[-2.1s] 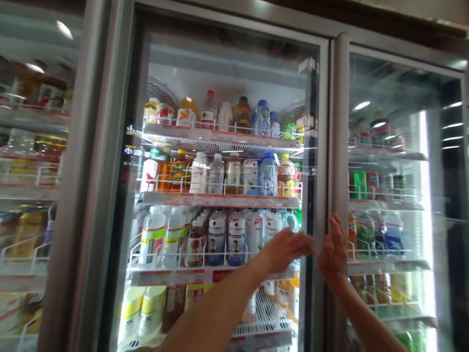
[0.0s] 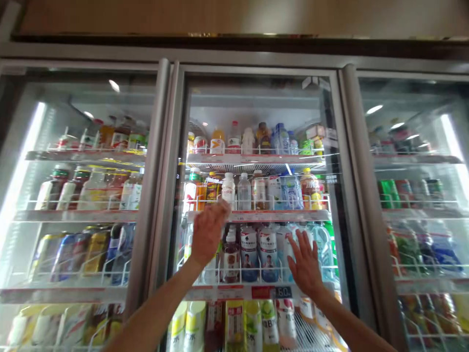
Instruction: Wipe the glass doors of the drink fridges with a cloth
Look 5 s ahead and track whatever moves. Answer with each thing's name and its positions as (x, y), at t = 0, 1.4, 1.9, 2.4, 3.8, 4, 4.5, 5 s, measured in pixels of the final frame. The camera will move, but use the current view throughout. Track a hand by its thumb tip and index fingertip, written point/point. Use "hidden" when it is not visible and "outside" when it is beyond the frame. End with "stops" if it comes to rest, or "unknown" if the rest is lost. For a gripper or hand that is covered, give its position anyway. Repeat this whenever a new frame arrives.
small beige cloth: (223, 206) (297, 195) (274, 188) (205, 163) (199, 173) (270, 202) (263, 185) (318, 175)
left hand: (218, 229)/(224, 215) (278, 200)/(289, 193) (260, 201)/(271, 193) (207, 174)/(203, 164) (220, 190)/(216, 176) (247, 208)/(255, 197) (265, 208)/(264, 188) (232, 217)/(226, 200)
right hand: (290, 255)/(289, 238) (310, 228)/(311, 212) (310, 228)/(310, 213) (310, 227)/(308, 212) (312, 229)/(312, 213) (311, 229)/(311, 213) (272, 209)/(272, 190) (301, 188)/(305, 175)

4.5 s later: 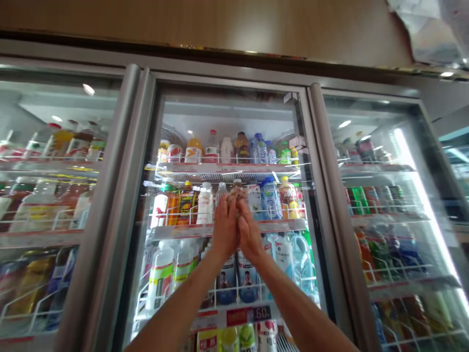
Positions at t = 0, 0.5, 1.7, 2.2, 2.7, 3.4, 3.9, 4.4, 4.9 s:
small beige cloth: (236, 197) (291, 185) (240, 240) (268, 244) (291, 253) (238, 271) (225, 265) (267, 249) (317, 264)
left hand: (239, 222)/(236, 201) (203, 233)/(194, 215) (189, 255)/(183, 236) (189, 257)/(183, 237) (190, 257)/(183, 237) (189, 258)/(183, 237) (195, 264)/(195, 244) (204, 272)/(206, 251) (205, 271)/(206, 250)
right hand: (244, 223)/(244, 202) (276, 199)/(280, 185) (256, 259)/(248, 243) (267, 271)/(264, 253) (276, 277)/(277, 260) (253, 291)/(245, 273) (242, 282)/(231, 265) (263, 274)/(258, 258) (287, 287)/(292, 270)

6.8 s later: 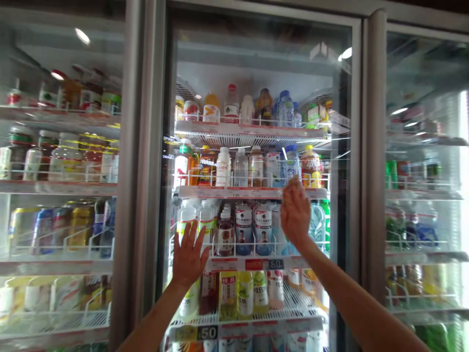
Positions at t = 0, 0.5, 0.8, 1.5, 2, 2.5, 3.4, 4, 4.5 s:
small beige cloth: (293, 184) (261, 176) (316, 155) (213, 214) (202, 277) (263, 221) (335, 137) (228, 135) (167, 251)
left hand: (207, 243)/(206, 228) (207, 244)/(206, 228) (208, 245)/(206, 227) (200, 246)/(203, 228) (170, 247)/(169, 225) (209, 228)/(210, 210) (210, 222)/(211, 205) (205, 227)/(206, 207) (159, 234)/(156, 211)
right hand: (285, 212)/(286, 195) (264, 206)/(258, 190) (298, 180)/(298, 166) (231, 219)/(214, 209) (221, 274)/(204, 265) (279, 237)/(266, 226) (313, 160)/(314, 144) (237, 156)/(229, 141) (183, 266)/(164, 255)

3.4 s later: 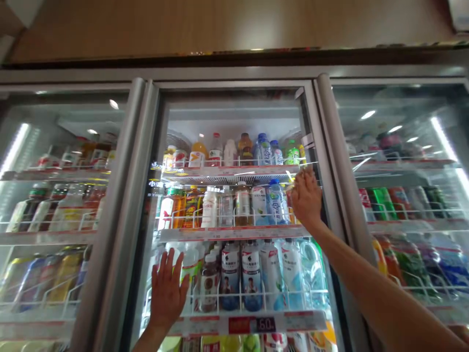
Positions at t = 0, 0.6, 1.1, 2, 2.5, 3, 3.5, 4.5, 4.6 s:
small beige cloth: (302, 176) (202, 182) (134, 314) (273, 281) (303, 279) (271, 273) (241, 283) (305, 254) (261, 257)
left hand: (184, 274)/(182, 256) (176, 281)/(176, 259) (124, 295)/(121, 269) (176, 306)/(170, 286) (176, 306)/(170, 286) (176, 306)/(169, 286) (176, 305)/(170, 285) (203, 288)/(202, 266) (203, 287)/(201, 265)
right hand: (286, 199)/(286, 183) (211, 201)/(204, 187) (148, 335)/(129, 319) (264, 306)/(261, 286) (275, 302)/(278, 282) (259, 306)/(258, 285) (252, 307)/(246, 286) (280, 278)/(285, 260) (261, 287)/(258, 268)

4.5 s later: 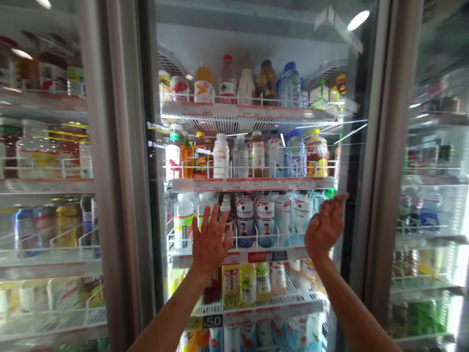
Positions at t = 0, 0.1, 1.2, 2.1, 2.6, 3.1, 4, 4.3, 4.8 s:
small beige cloth: (339, 199) (288, 203) (339, 178) (318, 165) (273, 189) (281, 179) (238, 161) (204, 139) (262, 131)
right hand: (306, 221)/(316, 205) (286, 229)/(287, 213) (307, 202)/(315, 185) (304, 188)/(314, 168) (305, 193)/(312, 170) (311, 189)/(320, 170) (311, 190)/(320, 171) (311, 190)/(320, 170) (316, 179)/(328, 159)

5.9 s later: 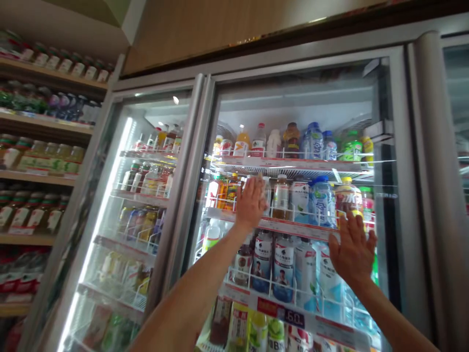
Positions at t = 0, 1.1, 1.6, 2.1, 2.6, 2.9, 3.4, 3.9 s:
small beige cloth: (259, 188) (215, 237) (211, 252) (224, 252) (287, 285) (241, 242) (280, 270) (348, 322)
left hand: (255, 196)/(252, 181) (222, 253)/(222, 236) (218, 266)/(217, 250) (228, 273)/(228, 256) (270, 291)/(278, 277) (249, 265)/(248, 246) (284, 299)/(286, 278) (326, 340)/(342, 330)
right hand: (329, 235)/(343, 216) (307, 255)/(310, 236) (306, 283)/(310, 263) (308, 284)/(312, 265) (308, 284)/(312, 266) (308, 287)/(311, 267) (334, 331)/(333, 304) outside/(375, 327)

